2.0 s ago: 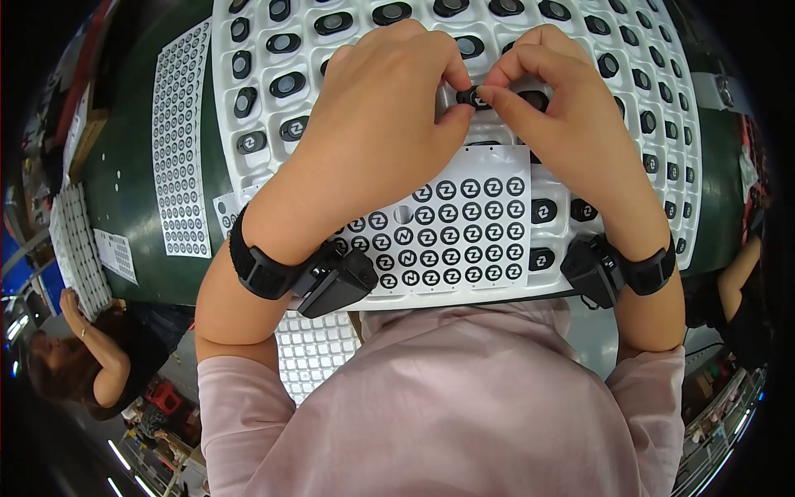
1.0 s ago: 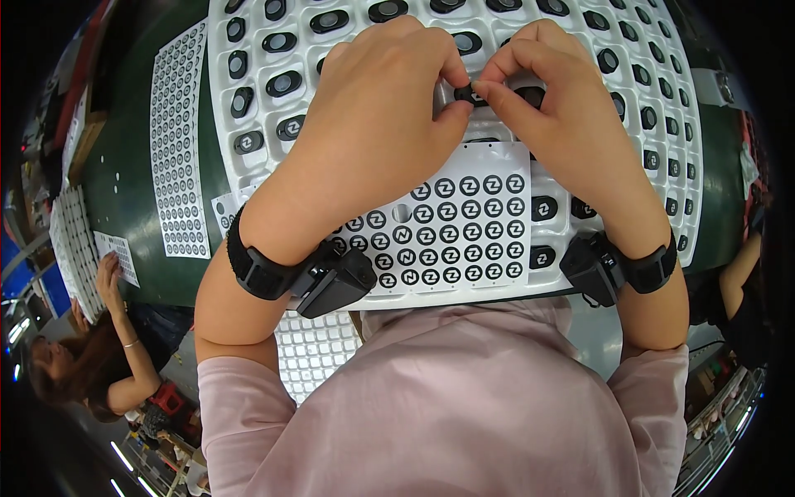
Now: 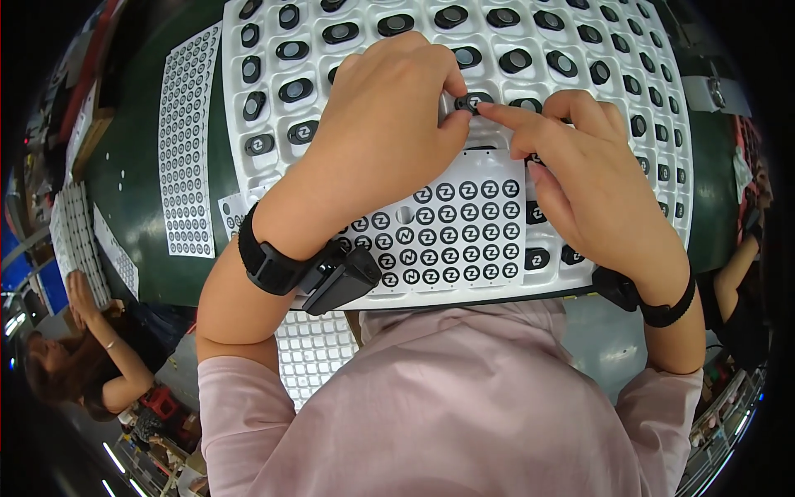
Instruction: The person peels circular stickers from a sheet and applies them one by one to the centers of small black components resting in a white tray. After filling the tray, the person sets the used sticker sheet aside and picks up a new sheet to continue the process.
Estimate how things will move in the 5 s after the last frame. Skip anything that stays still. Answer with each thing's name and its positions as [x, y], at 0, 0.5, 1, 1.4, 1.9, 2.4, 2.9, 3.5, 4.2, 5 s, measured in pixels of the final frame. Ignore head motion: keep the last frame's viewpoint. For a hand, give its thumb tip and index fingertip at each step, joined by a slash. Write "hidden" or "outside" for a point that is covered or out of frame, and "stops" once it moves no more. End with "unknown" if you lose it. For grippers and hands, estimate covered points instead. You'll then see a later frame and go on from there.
white sheet of round black logo stickers: [380, 234] [380, 234] [380, 234] [357, 231] [384, 279] [494, 337] [558, 280] [589, 229] [589, 231] [595, 230]
round black logo sticker: [475, 103] [442, 98] stops
left hand: [449, 112]/[444, 92] [455, 115]/[447, 96] [283, 100]/[272, 76] [229, 211]/[225, 189] [226, 246]/[224, 216] [341, 363]/[328, 326] [394, 300]/[375, 279] [463, 206]/[484, 173] [498, 244]/[496, 203] [502, 231]/[501, 197]
right hand: [550, 167]/[513, 139] [555, 157]/[521, 121] [528, 185]/[522, 138] [536, 186]/[547, 164] [573, 259]/[592, 261] [640, 313]/[656, 324] [698, 259]/[711, 266] [572, 213]/[590, 191] [551, 243]/[573, 212] [545, 233]/[562, 204]

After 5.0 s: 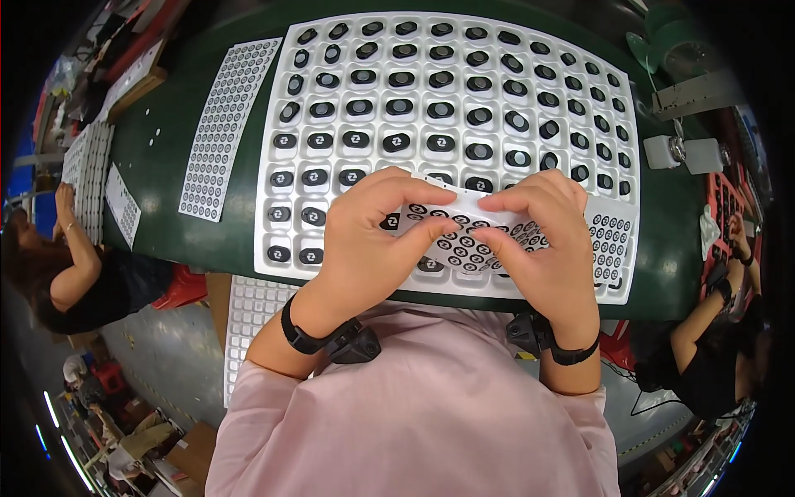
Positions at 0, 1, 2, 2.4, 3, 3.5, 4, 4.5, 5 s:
white sheet of round black logo stickers: [522, 239] [533, 257] [516, 286] [494, 304] [488, 301] [461, 286] [466, 282] [458, 279] [460, 292]
left hand: [445, 232]/[445, 202] [476, 271]/[464, 260] [451, 282]/[439, 272] [458, 284]/[444, 276] [453, 282]/[443, 271] [430, 287]/[427, 274] [433, 284]/[431, 269] [421, 272]/[412, 262] [419, 299]/[417, 279]
right hand: [480, 240]/[492, 213] [535, 252]/[539, 222] [516, 279]/[514, 251] [519, 281]/[517, 258] [506, 278]/[508, 256] [498, 286]/[500, 264] [481, 284]/[490, 265] [505, 288]/[517, 261] [515, 310]/[537, 290]

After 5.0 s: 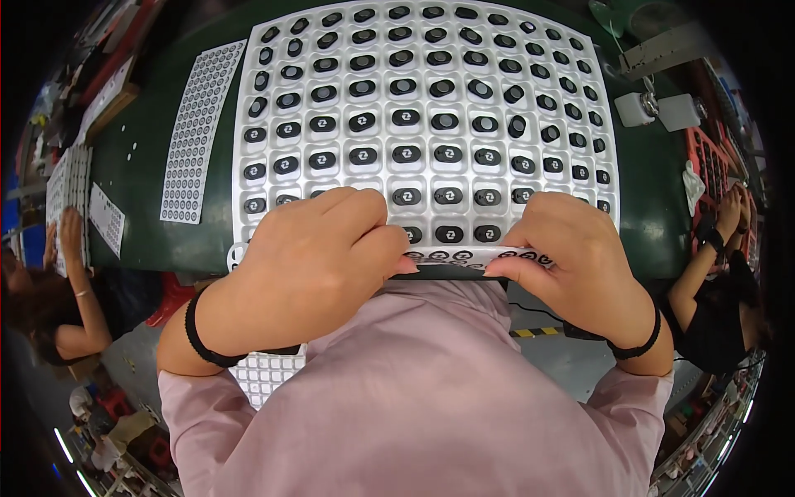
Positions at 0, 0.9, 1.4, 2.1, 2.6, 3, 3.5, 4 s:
white sheet of round black logo stickers: [435, 258] [434, 280] [445, 271] [437, 261] [457, 257] [458, 267] [435, 268] [446, 264]
left hand: [394, 271]/[388, 249] [390, 277]/[339, 251] [384, 257]/[332, 231] [388, 229]/[370, 214] [433, 248]/[429, 238] [419, 264]/[414, 256] [391, 258]/[382, 258] [399, 254]/[403, 241]
right hand: [496, 273]/[516, 250] [523, 276]/[548, 264] [547, 272]/[572, 265] [539, 256]/[566, 249] [500, 255]/[520, 234] [496, 264]/[515, 247] [540, 260]/[555, 249] [583, 284]/[599, 278]

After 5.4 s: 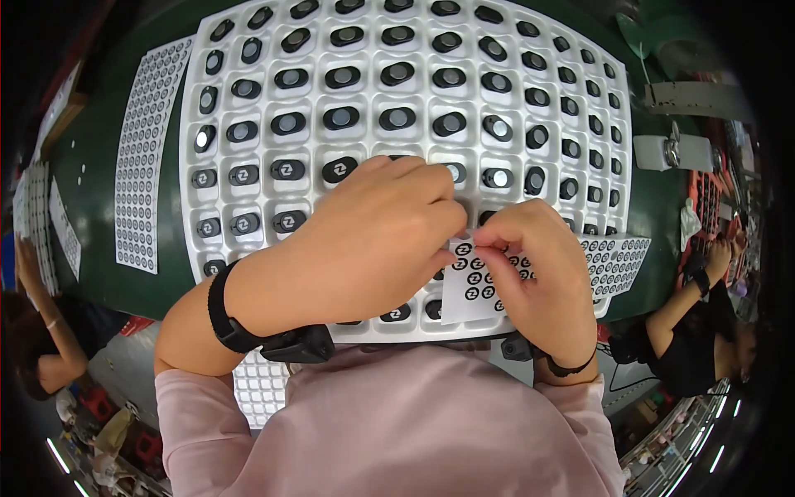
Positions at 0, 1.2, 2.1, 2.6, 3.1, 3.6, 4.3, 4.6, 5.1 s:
white sheet of round black logo stickers: [547, 271] [528, 272] [527, 274] [535, 274] [538, 274] [534, 280] [533, 281] [530, 270] [534, 262]
round black logo sticker: [463, 248] hidden [468, 261] [477, 259] [482, 265] [481, 257] [480, 259] [471, 270] [526, 213]
left hand: [434, 254]/[447, 234] [435, 254]/[440, 249] [443, 255]/[446, 251] [449, 259]/[457, 253] [452, 255]/[461, 255] [453, 253]/[464, 248] [454, 255]/[458, 252] [449, 242]/[455, 239] [381, 239]/[407, 224]
right hand: [482, 251]/[483, 240] [477, 255]/[487, 241] [473, 271]/[490, 255] [486, 263]/[497, 252] [498, 266]/[504, 255] [490, 270]/[508, 270] [487, 270]/[508, 274] [484, 272]/[499, 281] [549, 216]/[578, 204]

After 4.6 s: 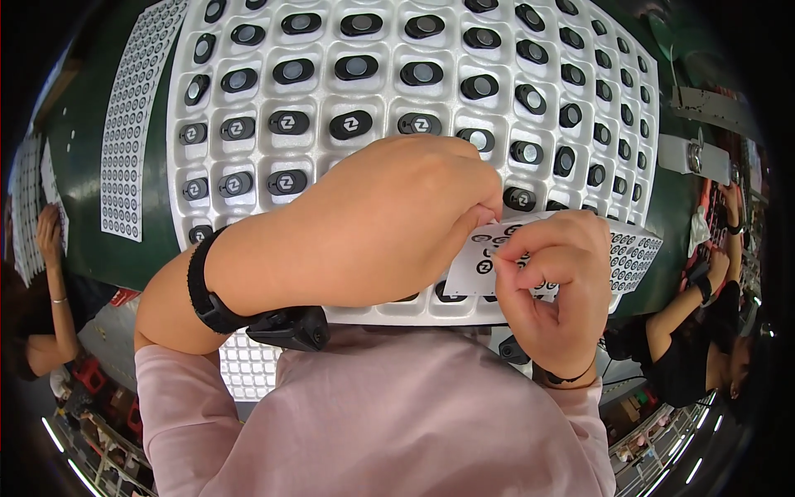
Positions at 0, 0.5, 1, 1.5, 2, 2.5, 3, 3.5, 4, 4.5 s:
round black logo sticker: [491, 252] [558, 196] [475, 140] [470, 142] stops
left hand: [469, 219]/[475, 216] [392, 209]/[424, 194] [424, 151]/[440, 125] [440, 148]/[444, 131] [427, 143]/[443, 121] [444, 147]/[447, 129] [434, 142]/[444, 119] stops
right hand: [503, 256]/[523, 268] [580, 203]/[617, 195] [498, 139]/[521, 112] [495, 139]/[511, 110] [493, 139]/[508, 111] [495, 148]/[486, 130] [494, 141]/[487, 123] [491, 148]/[487, 132] [490, 139]/[495, 128] [487, 141]/[489, 129]

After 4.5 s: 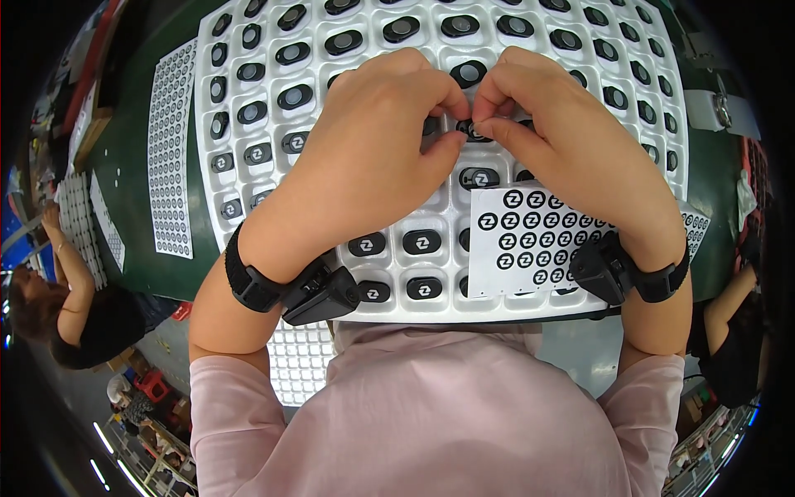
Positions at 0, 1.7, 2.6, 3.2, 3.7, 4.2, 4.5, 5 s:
left hand: [444, 136]/[449, 113] [441, 135]/[450, 109] [445, 134]/[451, 113] [470, 200]/[487, 179] [485, 218]/[497, 207] [492, 233]/[500, 226] [489, 229]/[501, 225] [494, 228]/[509, 226]
right hand: [495, 126]/[494, 113] [494, 123]/[493, 111] [532, 208]/[494, 155] [544, 228]/[553, 215] [518, 228]/[533, 218] [516, 238]/[537, 234] [515, 240]/[533, 237] [510, 245]/[530, 245]

